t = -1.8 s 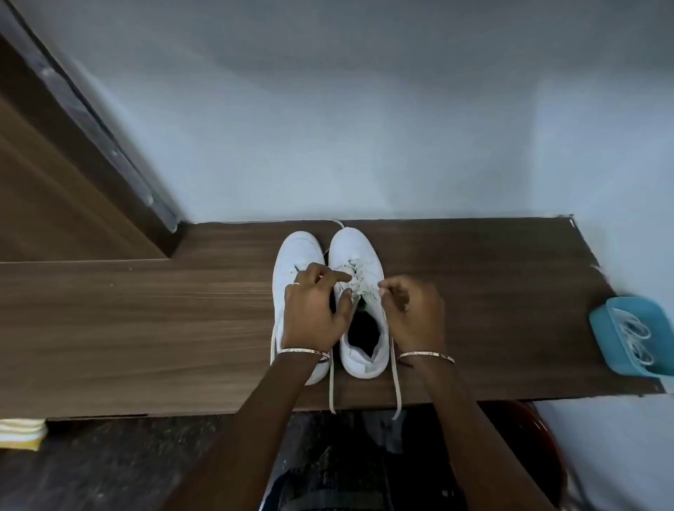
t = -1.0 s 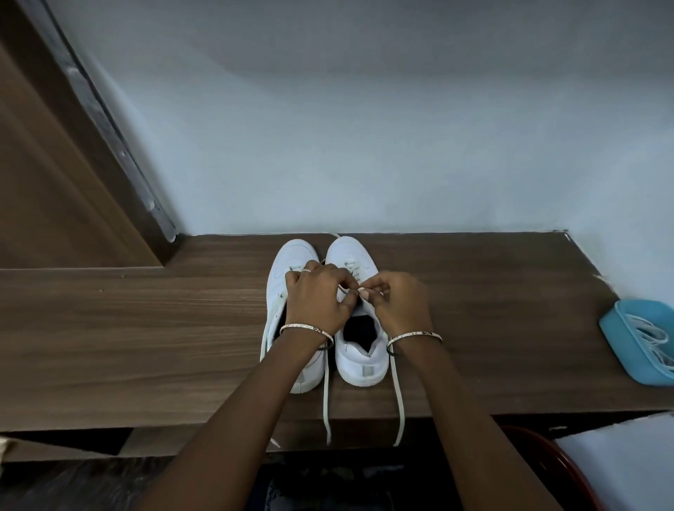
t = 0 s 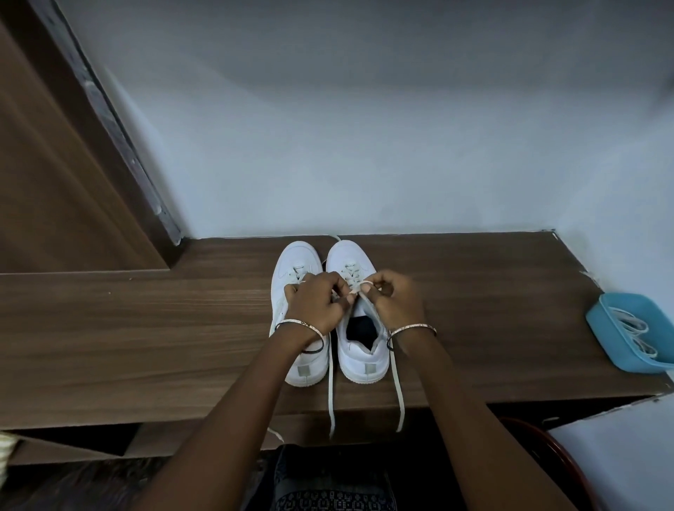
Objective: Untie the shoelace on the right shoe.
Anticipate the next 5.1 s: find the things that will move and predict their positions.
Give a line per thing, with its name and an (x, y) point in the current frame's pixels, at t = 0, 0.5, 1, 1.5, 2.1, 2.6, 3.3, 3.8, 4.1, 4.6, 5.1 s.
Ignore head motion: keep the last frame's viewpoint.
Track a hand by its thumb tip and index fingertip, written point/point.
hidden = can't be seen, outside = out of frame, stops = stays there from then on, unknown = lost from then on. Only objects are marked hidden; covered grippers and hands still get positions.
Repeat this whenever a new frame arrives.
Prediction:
white sneaker (right foot): (358, 313) (358, 314) (357, 313) (357, 315) (370, 315) (371, 318) (369, 318) (371, 320) stops
white shoelace: (358, 287) (356, 289) (328, 288) (353, 292) (365, 271) (400, 293) (374, 294) (373, 297) (369, 296) (382, 290) (402, 285)
left hand: (350, 292)/(346, 295) (346, 278)/(344, 296) (234, 248)/(243, 257) (359, 308)/(346, 306) (346, 306)/(342, 304) (356, 311)/(355, 299) (335, 288)/(322, 302) (364, 314)/(353, 312) (354, 302)/(347, 290) stops
right hand: (365, 287)/(366, 288) (376, 285)/(374, 280) (383, 292)/(376, 290) (370, 297)/(381, 305) (395, 265)/(388, 266) (485, 286)/(478, 298) (371, 294)/(363, 292) (375, 302)/(368, 294) (377, 298)/(373, 296) (410, 269)/(404, 281) (451, 257)/(443, 268)

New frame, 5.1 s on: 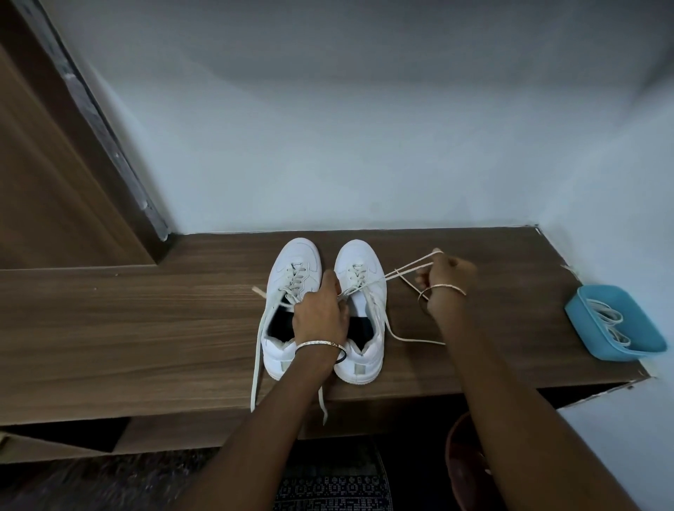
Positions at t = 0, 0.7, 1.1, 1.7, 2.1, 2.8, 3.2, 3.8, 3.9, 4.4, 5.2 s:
white shoelace: (388, 279) (373, 296) (365, 287) (367, 287) (361, 283) (377, 287) (364, 274) (362, 293) (360, 295) (332, 296) (329, 302)
left hand: (340, 296)/(334, 280) (342, 294)/(336, 288) (341, 295)/(329, 280) (344, 295)/(339, 291) (340, 302)/(336, 297) (334, 308)/(336, 290) (362, 291)/(356, 274) (354, 277)/(352, 286) (355, 301)/(346, 306) (279, 265)/(276, 287) (240, 277)/(252, 274)
right hand: (436, 251)/(428, 262) (381, 283)/(387, 254) (367, 284)/(370, 289) (362, 294)/(366, 290) (363, 289)/(364, 295) (367, 254)/(376, 274) (361, 271)/(355, 276) (375, 310)/(381, 307) stops

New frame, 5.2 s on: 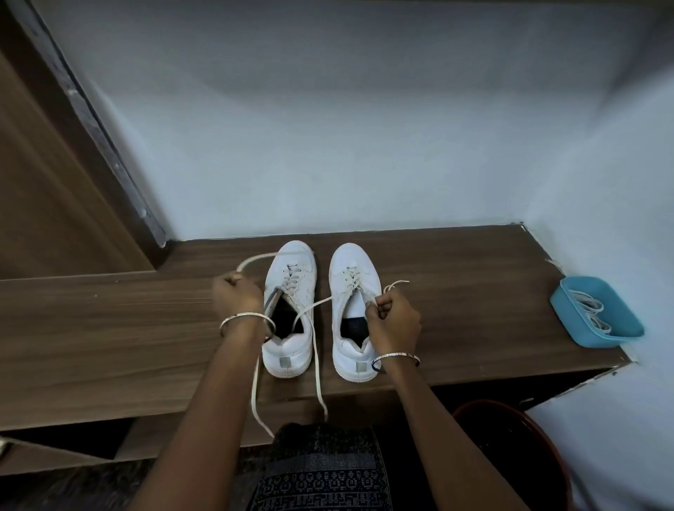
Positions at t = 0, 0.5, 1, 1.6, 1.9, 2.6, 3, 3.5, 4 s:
white shoelace: (324, 299) (352, 285) (345, 288) (346, 287) (352, 284) (358, 279) (378, 279) (394, 283) (399, 297)
left hand: (238, 277)/(250, 275) (360, 291)/(348, 283) (338, 290)/(335, 294) stops
right hand: (372, 305)/(376, 306) (367, 304)/(369, 300) (351, 283)/(346, 278) (359, 293)/(355, 280) (374, 281)/(375, 284) (364, 273)/(359, 275) (425, 244)/(385, 269) (464, 258)/(447, 263) (454, 278)/(453, 292)

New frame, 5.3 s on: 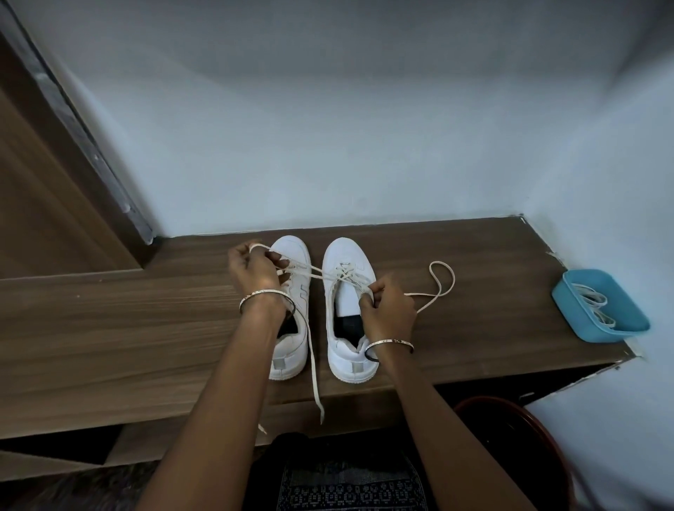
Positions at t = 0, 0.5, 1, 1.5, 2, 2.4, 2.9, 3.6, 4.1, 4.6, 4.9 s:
white shoelace: (335, 277) (326, 278) (322, 276) (317, 284) (345, 276) (338, 277) (356, 274) (423, 289) (440, 309) (352, 274) (324, 267)
left hand: (259, 253)/(260, 245) (224, 243)/(267, 267) (220, 249)/(232, 235) (231, 264)/(211, 272) (335, 278)/(329, 279) (333, 281)/(323, 279) (328, 283)/(320, 278) (329, 282)/(321, 277) (335, 273)/(341, 270) (301, 218)/(298, 235) (223, 191)/(226, 206)
right hand: (366, 296)/(370, 293) (367, 297)/(371, 294) (367, 297)/(371, 294) (367, 299)/(371, 295) (363, 291)/(367, 285) (353, 276)/(351, 277) (378, 256)/(379, 257) (527, 276)/(531, 291) (364, 292)/(375, 288) (365, 297)/(364, 290) (363, 299)/(361, 294)

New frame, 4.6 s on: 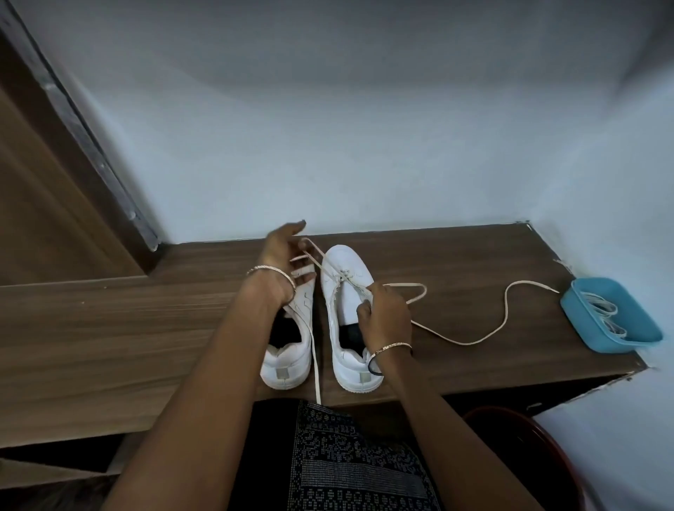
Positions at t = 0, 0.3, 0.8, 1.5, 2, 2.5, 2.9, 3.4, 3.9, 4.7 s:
white shoelace: (356, 282) (328, 275) (329, 284) (344, 285) (337, 288) (381, 276) (429, 279) (452, 303) (453, 304) (311, 268)
left hand: (305, 226)/(302, 243) (227, 199)/(230, 214) (217, 243)/(185, 259) (336, 289)/(332, 281) (330, 293)/(327, 282) (338, 289)/(332, 279) (340, 287)/(333, 278) (343, 285)/(345, 268) (339, 276)/(341, 276) (175, 216)/(198, 213)
right hand: (369, 305)/(368, 297) (367, 307)/(365, 302) (367, 308)/(364, 302) (348, 281)/(347, 269) (345, 288)/(350, 285) (415, 252)/(431, 259) (503, 249)/(510, 261) (489, 272)/(493, 270) (348, 311)/(365, 297) (361, 303)/(372, 304)

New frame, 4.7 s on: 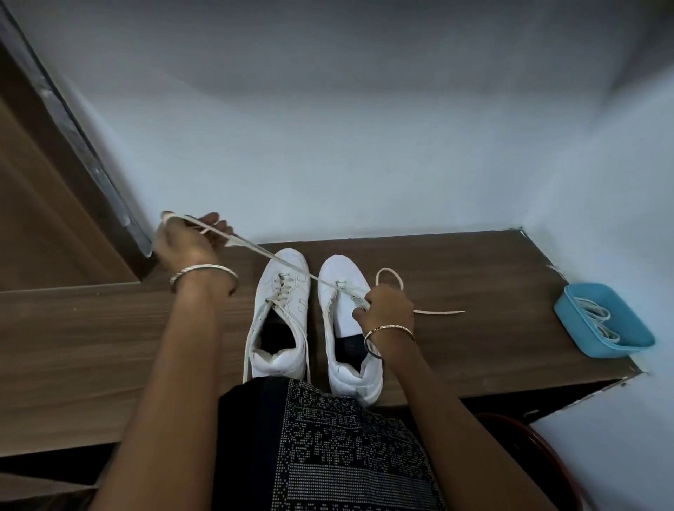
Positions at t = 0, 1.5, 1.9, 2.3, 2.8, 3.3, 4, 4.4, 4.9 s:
white shoelace: (305, 273) (240, 307) (229, 312) (243, 308) (240, 310) (236, 308) (229, 308) (236, 305) (256, 285)
left hand: (170, 220)/(192, 218) (159, 262)/(160, 257) (160, 264)/(165, 260) (231, 266)/(240, 261) (320, 290)/(314, 286) (294, 266)/(300, 276) (303, 272)/(290, 257) (326, 280)/(317, 283) (264, 188)/(264, 191)
right hand: (356, 309)/(367, 309) (362, 310)/(369, 312) (364, 310)/(369, 314) (363, 310)/(368, 314) (364, 311)/(369, 313) (364, 309)/(370, 315) (349, 277)/(361, 280) (358, 298)/(366, 286) (358, 298)/(365, 291)

